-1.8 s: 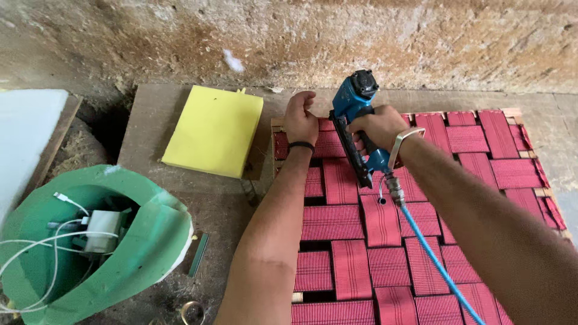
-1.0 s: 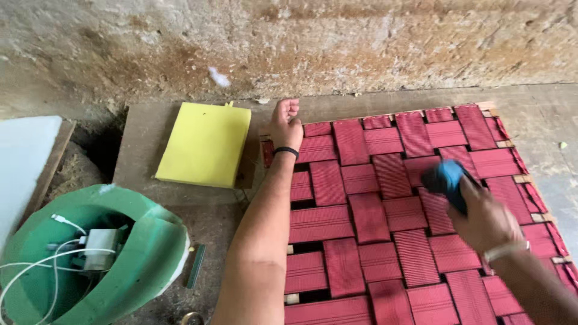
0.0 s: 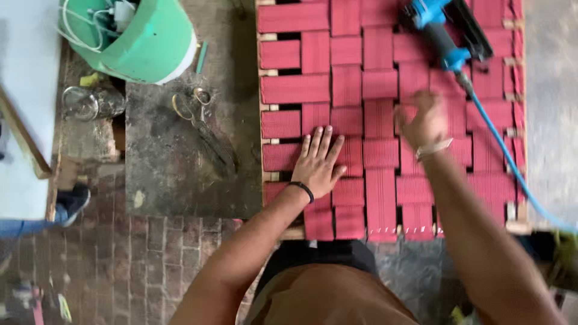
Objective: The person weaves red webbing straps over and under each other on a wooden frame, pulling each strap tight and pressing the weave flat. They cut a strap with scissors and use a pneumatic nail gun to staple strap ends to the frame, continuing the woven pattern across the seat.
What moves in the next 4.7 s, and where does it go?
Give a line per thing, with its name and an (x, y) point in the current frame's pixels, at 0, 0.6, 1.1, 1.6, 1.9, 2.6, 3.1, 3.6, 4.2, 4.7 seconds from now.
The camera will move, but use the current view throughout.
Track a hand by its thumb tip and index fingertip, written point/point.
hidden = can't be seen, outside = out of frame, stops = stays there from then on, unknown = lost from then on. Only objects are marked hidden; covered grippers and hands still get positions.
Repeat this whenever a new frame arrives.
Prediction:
red webbing strap: (349, 181) (355, 210) (346, 199) (368, 215) (367, 233) (357, 211) (341, 193) (345, 196) (344, 188) (344, 186)
left hand: (346, 169)/(340, 136) (328, 221)/(334, 210) (349, 174)/(346, 180) (370, 168)/(376, 171) (368, 176)/(371, 171) (358, 178)/(354, 177) (343, 160)/(341, 162) (348, 207)/(352, 224) (347, 205)/(335, 207) (348, 206)/(342, 204)
right hand: (392, 104)/(407, 91) (360, 214)/(372, 218) (355, 202)/(361, 200) (380, 231)/(369, 230) (371, 272)/(360, 272) outside/(371, 302) (376, 236)/(382, 191) (370, 218)/(380, 170) (382, 316)/(387, 277) outside/(374, 302)

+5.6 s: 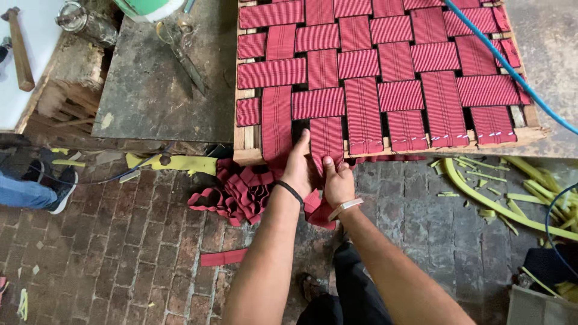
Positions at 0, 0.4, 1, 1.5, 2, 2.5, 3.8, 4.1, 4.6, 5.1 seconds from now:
blue pneumatic nail gun: outside outside outside outside outside outside (374, 189) (363, 186) (399, 190) (420, 132)
red webbing strap: (327, 144) (333, 152) (332, 134) (331, 139) (331, 142) (327, 147) (343, 150) (347, 151) (340, 146) (336, 141)
left hand: (306, 129)/(332, 134) (319, 137)/(335, 143) (341, 147)/(342, 164) (345, 172)/(346, 161) (340, 168)/(341, 181) (337, 187)/(334, 201) (362, 179)/(361, 197) (362, 185)/(359, 192) (362, 175)/(358, 194) (359, 175)/(361, 189)
right hand: (325, 154)/(329, 170) (329, 176)/(326, 191) (347, 164)/(352, 119) (348, 142)/(333, 94) (350, 152)/(334, 109) outside (366, 206)/(378, 210) (354, 205)/(372, 212) (387, 207)/(399, 220) (410, 154)/(433, 148)

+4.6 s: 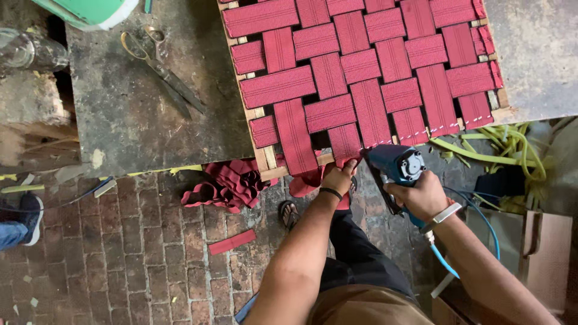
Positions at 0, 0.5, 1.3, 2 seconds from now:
blue pneumatic nail gun: (400, 176) (409, 119) (418, 78) (418, 78)
red webbing strap: (345, 144) (343, 142) (344, 131) (344, 131)
red webbing strap: (294, 136) (294, 136) (310, 125) (313, 146)
left hand: (357, 157)/(355, 173) (355, 158)/(356, 169) (286, 98)/(296, 99) (303, 73)/(305, 76)
right hand: (389, 188)/(399, 197) (401, 137)/(418, 128) (309, 120)/(312, 134) (334, 193)/(337, 185)

